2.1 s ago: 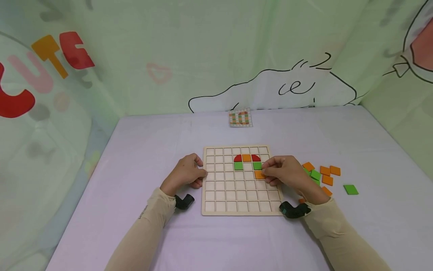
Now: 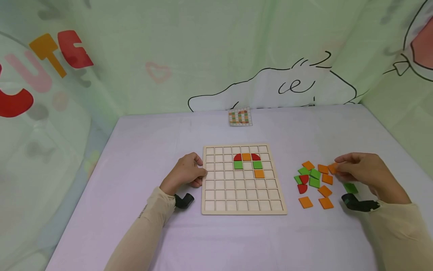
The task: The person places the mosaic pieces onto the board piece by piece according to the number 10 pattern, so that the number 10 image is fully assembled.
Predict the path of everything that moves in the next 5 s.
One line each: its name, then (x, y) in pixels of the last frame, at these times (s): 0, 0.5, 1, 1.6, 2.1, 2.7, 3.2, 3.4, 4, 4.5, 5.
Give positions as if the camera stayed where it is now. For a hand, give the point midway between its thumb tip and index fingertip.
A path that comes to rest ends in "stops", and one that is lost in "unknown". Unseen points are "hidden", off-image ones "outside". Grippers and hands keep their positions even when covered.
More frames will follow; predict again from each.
orange square tile: (334, 168) (313, 161) (290, 160) (259, 165) (248, 169) (242, 172) (240, 173) stops
right hand: (343, 164) (322, 155) (300, 156) (270, 160) (259, 164) (253, 169) (252, 170) (253, 169) (298, 159) (324, 170) (323, 173)

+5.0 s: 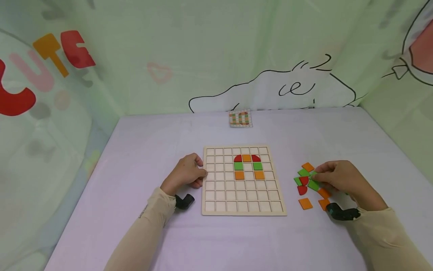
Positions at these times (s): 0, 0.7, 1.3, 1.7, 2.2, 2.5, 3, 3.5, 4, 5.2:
green square tile: (313, 175) (308, 172) (281, 176) (270, 180) (263, 183) stops
right hand: (322, 175) (316, 168) (292, 172) (282, 176) (274, 180) (273, 181) (272, 182) (273, 181) (295, 168) (310, 174)

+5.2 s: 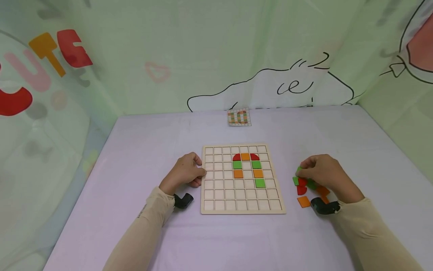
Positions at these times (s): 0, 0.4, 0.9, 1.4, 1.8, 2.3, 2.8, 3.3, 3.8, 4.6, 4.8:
green square tile: (300, 171) (298, 169) (282, 169) (261, 171) (251, 176) (244, 180) (241, 181) stops
right hand: (308, 172) (306, 166) (292, 164) (272, 167) (262, 173) (255, 176) (252, 178) (252, 179) (253, 179) (310, 166) (319, 163)

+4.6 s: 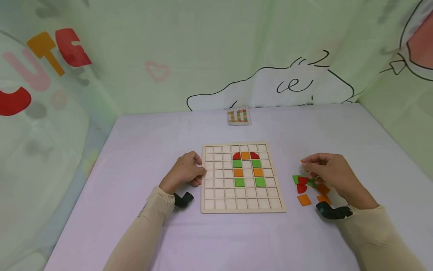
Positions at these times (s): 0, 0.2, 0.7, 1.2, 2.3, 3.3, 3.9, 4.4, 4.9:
orange square tile: (307, 162) (307, 162) (304, 161) (300, 161) (268, 182) (252, 191) stops
right hand: (310, 164) (319, 161) (313, 163) (310, 158) (278, 178) (263, 187) (264, 188) (296, 179) (311, 180)

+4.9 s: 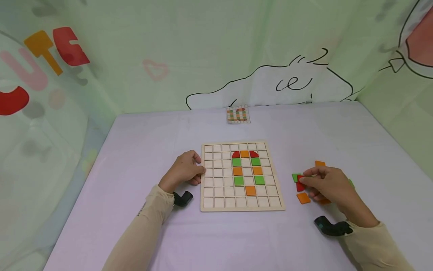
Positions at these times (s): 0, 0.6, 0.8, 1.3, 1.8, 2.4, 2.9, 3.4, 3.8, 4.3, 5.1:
red quarter-circle tile: (300, 178) (298, 182) (297, 184) (282, 183) (266, 187) (263, 190) stops
right hand: (310, 178) (307, 185) (305, 184) (292, 181) (277, 184) (274, 186) (273, 186) (274, 186) (274, 188) (296, 175) (312, 188)

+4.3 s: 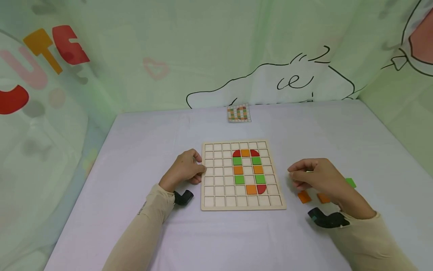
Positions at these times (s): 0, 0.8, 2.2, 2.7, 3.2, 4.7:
red quarter-circle tile: hidden (302, 185) (298, 187) (271, 181) (251, 182) (241, 189)
right hand: (297, 174) (313, 187) (308, 188) (280, 179) (259, 180) (254, 187)

